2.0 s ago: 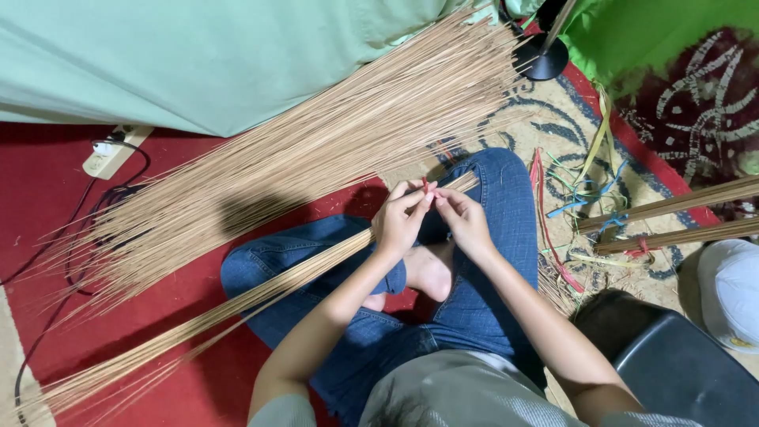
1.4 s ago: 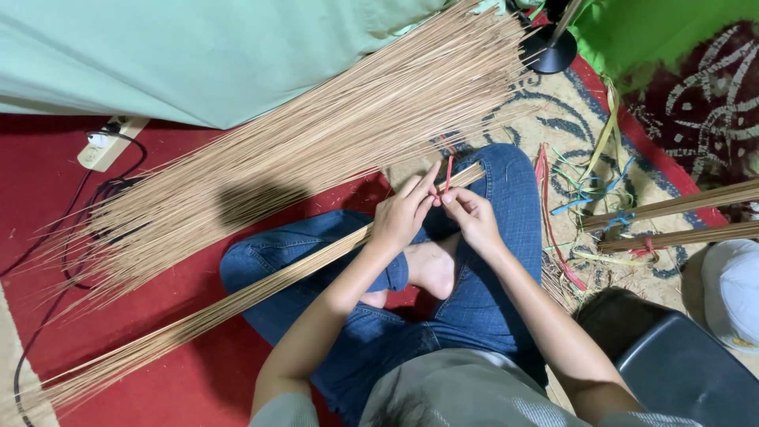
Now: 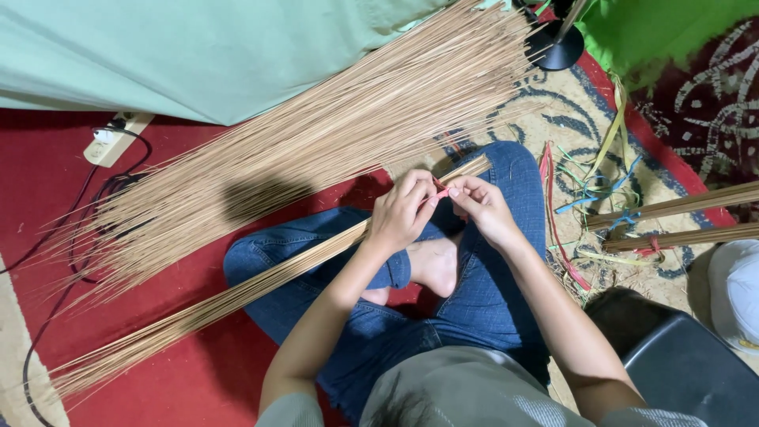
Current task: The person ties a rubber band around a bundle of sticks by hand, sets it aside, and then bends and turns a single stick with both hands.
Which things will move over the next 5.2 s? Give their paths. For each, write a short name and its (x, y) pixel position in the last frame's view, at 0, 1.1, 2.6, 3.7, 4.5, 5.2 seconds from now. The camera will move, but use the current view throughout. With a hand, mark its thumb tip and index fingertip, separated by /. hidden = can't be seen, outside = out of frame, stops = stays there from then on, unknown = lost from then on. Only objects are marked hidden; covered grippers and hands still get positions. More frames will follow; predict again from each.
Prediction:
left hand: (439, 197)/(431, 198) (425, 181)/(423, 187) (437, 209)/(427, 161) (436, 195)/(440, 186) (434, 195)/(442, 189) (434, 192)/(429, 169)
right hand: (449, 188)/(445, 194) (445, 205)/(454, 199) (449, 203)/(450, 200) (448, 191)/(445, 194) (440, 201)/(447, 195) (446, 194)/(445, 187)

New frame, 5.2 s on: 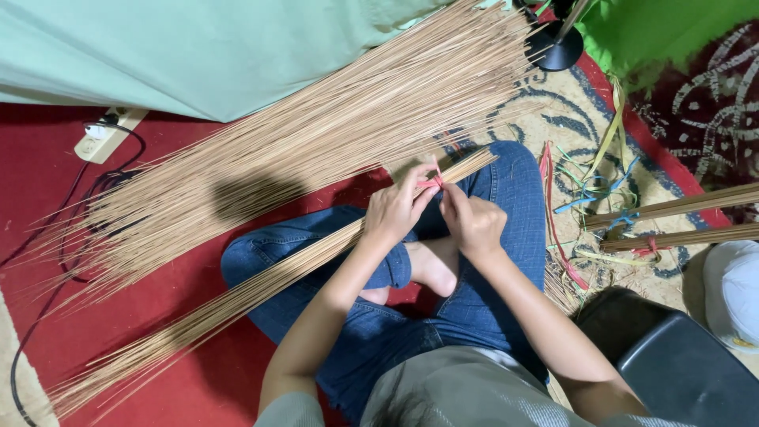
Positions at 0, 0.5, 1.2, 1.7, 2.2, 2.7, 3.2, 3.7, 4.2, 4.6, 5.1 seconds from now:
red band: (436, 181) (439, 184) (439, 188) (439, 184) (436, 191) (438, 186) (443, 184) (449, 195) (456, 208) (454, 208) (463, 203)
left hand: (436, 191)/(432, 168) (437, 194)/(436, 186) (431, 193)/(435, 187) (432, 189)/(432, 191) (432, 196)/(427, 195) (433, 183)/(423, 193) (426, 170)/(418, 180) (433, 178)/(425, 190) (456, 212)/(445, 203) (469, 188)/(435, 197) (467, 174)/(446, 186)
right hand: (448, 193)/(447, 186) (447, 187)/(443, 186) (446, 192)/(442, 191) (446, 191)/(444, 191) (446, 191)/(445, 193) (443, 192)/(443, 191) (454, 201)/(455, 200) (462, 212)/(463, 212) (469, 220)/(471, 219) (460, 222)/(467, 236) (470, 219)/(476, 238)

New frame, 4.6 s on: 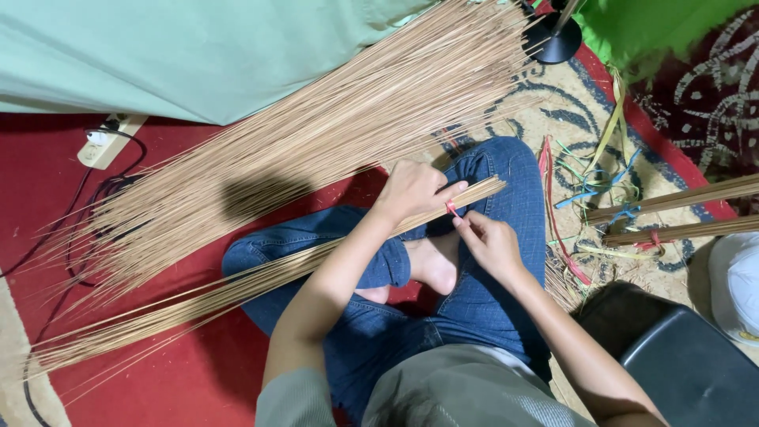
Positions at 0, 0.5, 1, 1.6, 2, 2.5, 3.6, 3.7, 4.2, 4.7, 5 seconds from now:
red band: (451, 208) (460, 202) (462, 197) (463, 199) (462, 199) (463, 199) (460, 200) (460, 200) (461, 196) stops
left hand: (465, 187)/(431, 197) (464, 173)/(443, 185) (459, 208)/(469, 186) (467, 201)/(470, 194) (460, 194)/(464, 188) (461, 190)/(465, 183) (461, 191)/(459, 185) (461, 191)/(459, 185) (438, 188)/(437, 200) (453, 177)/(458, 187) (452, 192)/(460, 181)
right hand: (457, 222)/(465, 235) (467, 219)/(473, 237) (487, 204)/(488, 202) (476, 181)/(471, 178) (470, 183)/(470, 183) (466, 201)/(464, 195) (467, 203)/(462, 196) (464, 204)/(461, 196) (462, 200)/(464, 195) stops

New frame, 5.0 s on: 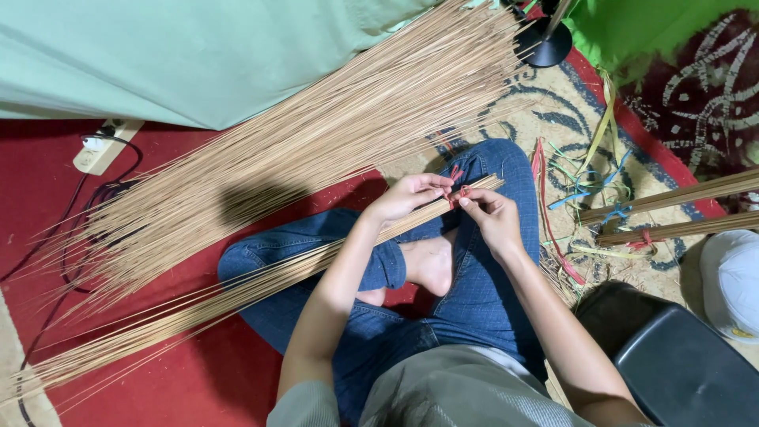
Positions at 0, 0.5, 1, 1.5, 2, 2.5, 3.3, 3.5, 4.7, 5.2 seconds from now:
red band: (454, 193) (450, 192) (448, 191) (449, 195) (450, 194) (452, 197) (452, 204) (446, 206) (471, 212) (470, 213)
left hand: (445, 192)/(453, 182) (445, 196)/(439, 166) (446, 195)/(442, 183) (438, 202)/(450, 191) (445, 195)/(452, 172) (450, 200)/(453, 188) (449, 193)/(452, 190) (452, 191)/(454, 187) (466, 212)/(464, 207) (457, 216)/(453, 211)
right hand: (457, 197)/(456, 195) (452, 197)/(455, 189) (450, 197)/(456, 186) (445, 200)/(447, 191) (446, 203)/(457, 177) (445, 202)/(454, 186) (450, 203)/(447, 196) (449, 207)/(451, 198) (481, 215)/(479, 211) (492, 222)/(496, 221)

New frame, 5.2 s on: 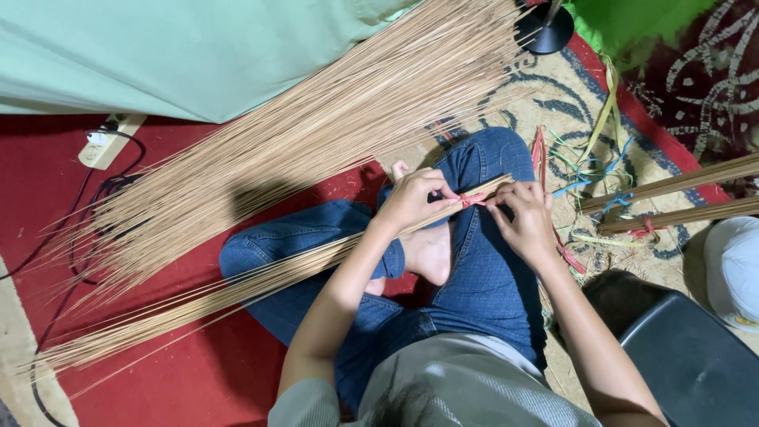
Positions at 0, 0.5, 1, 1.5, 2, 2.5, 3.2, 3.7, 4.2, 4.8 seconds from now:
bundle of thin sticks: (285, 270) (286, 276) (284, 276) (283, 271) (281, 273) (280, 279) (281, 284) (246, 246) (297, 102) (394, 95)
left hand: (454, 204)/(451, 199) (449, 204)/(447, 199) (450, 209)/(448, 201) (457, 209)/(452, 200) (453, 208)/(448, 204) (450, 207)/(445, 205) (410, 237)/(408, 223) (309, 230)/(254, 223) (345, 127)/(318, 38) (395, 68)/(422, 112)
right hand: (491, 210)/(495, 208) (498, 211)/(500, 210) (495, 212)/(500, 206) (475, 200)/(475, 193) (481, 198)/(484, 196) (484, 193)/(486, 191) (452, 219)/(448, 204) (461, 170)/(471, 176) (490, 202)/(499, 204) (496, 214)/(512, 211)

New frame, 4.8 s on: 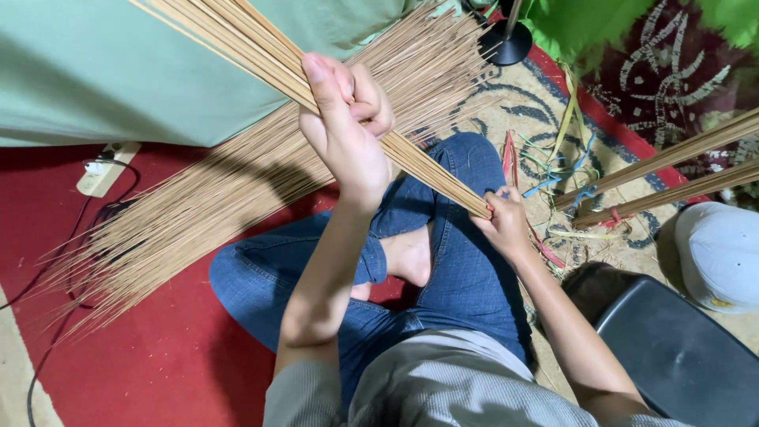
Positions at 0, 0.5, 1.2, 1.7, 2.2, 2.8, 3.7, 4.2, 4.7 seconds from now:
bundle of thin sticks: (308, 85) (352, 63) outside outside (555, 204) stops
single thin stick: hidden hidden hidden hidden hidden hidden (285, 162) (282, 203) (259, 136)
left hand: (310, 66)/(347, 104) (381, 45)/(400, 89) outside outside (595, 118)/(588, 111) (331, 163)/(333, 151) (276, 162)/(289, 161) (260, 207)/(276, 204) (258, 128)/(269, 127)
right hand: (467, 213)/(482, 209) (470, 207)/(477, 201) (612, 210)/(614, 215) (602, 219)/(621, 226) (591, 215)/(639, 224) (429, 103)/(423, 94) (411, 117)/(406, 116) (467, 140)/(506, 129) (438, 58)/(454, 51)

